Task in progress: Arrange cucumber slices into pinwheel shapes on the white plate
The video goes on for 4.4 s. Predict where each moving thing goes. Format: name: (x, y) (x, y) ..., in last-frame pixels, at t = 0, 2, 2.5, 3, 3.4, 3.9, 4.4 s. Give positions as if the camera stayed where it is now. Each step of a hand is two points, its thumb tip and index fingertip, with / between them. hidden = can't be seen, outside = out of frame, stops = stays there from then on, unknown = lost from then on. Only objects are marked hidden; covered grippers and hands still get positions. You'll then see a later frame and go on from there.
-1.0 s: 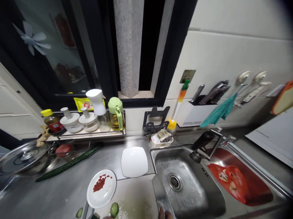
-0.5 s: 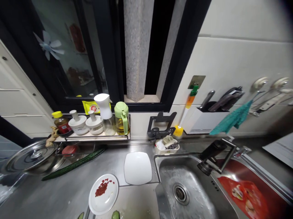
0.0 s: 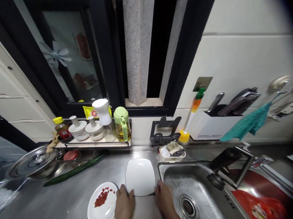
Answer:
white square plate: (140, 177) outside stops

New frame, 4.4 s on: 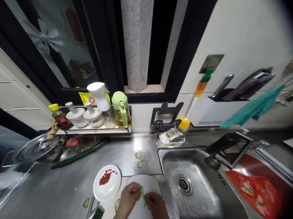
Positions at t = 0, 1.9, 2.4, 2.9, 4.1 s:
split cucumber slice: (143, 196) (142, 183) stops
split cucumber slice: hidden hidden hidden (124, 207) (142, 198)
left hand: (142, 190)/(140, 192) (116, 200)/(117, 197) (115, 204)/(117, 200) (122, 205)/(120, 209) (141, 197)/(139, 199)
right hand: (146, 197)/(145, 201) (152, 204)/(148, 208) unknown

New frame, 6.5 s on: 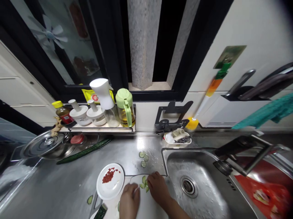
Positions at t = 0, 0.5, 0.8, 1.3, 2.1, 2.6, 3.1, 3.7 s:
split cucumber slice: hidden hidden hidden (133, 215) (153, 216) (157, 208) (161, 203) (162, 201)
right hand: (149, 180)/(148, 183) (154, 207)/(151, 210) (153, 212)/(150, 215) (142, 214)/(138, 207) (156, 216)/(154, 217) (165, 205)/(162, 207) (165, 196)/(162, 197) (169, 198)/(166, 201)

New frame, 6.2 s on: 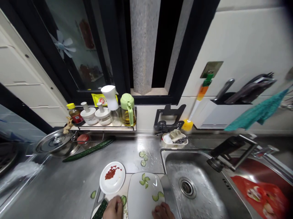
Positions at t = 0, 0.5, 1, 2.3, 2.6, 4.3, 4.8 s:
split cucumber slice: hidden (139, 210) (147, 213) (158, 197) stops
left hand: (120, 200)/(121, 203) (138, 203)/(136, 206) (147, 198)/(146, 207) (154, 193)/(157, 195) (154, 192)/(157, 194) (120, 202)/(123, 198) (119, 200)/(120, 204)

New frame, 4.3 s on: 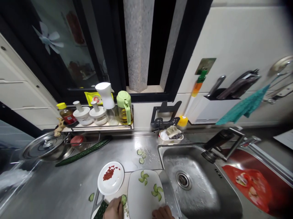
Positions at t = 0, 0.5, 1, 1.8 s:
split cucumber slice: hidden hidden (128, 203) (145, 209)
left hand: (120, 201)/(123, 197) (119, 200)/(120, 203) (128, 202)/(126, 206) (145, 204)/(142, 200)

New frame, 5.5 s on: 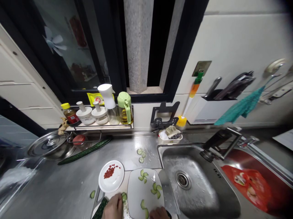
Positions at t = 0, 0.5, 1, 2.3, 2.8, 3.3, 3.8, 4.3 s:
split cucumber slice: hidden (138, 206) (142, 205) (144, 206) (144, 208) stops
left hand: (119, 198)/(122, 198) (136, 202)/(133, 206) (141, 197)/(141, 201) unknown

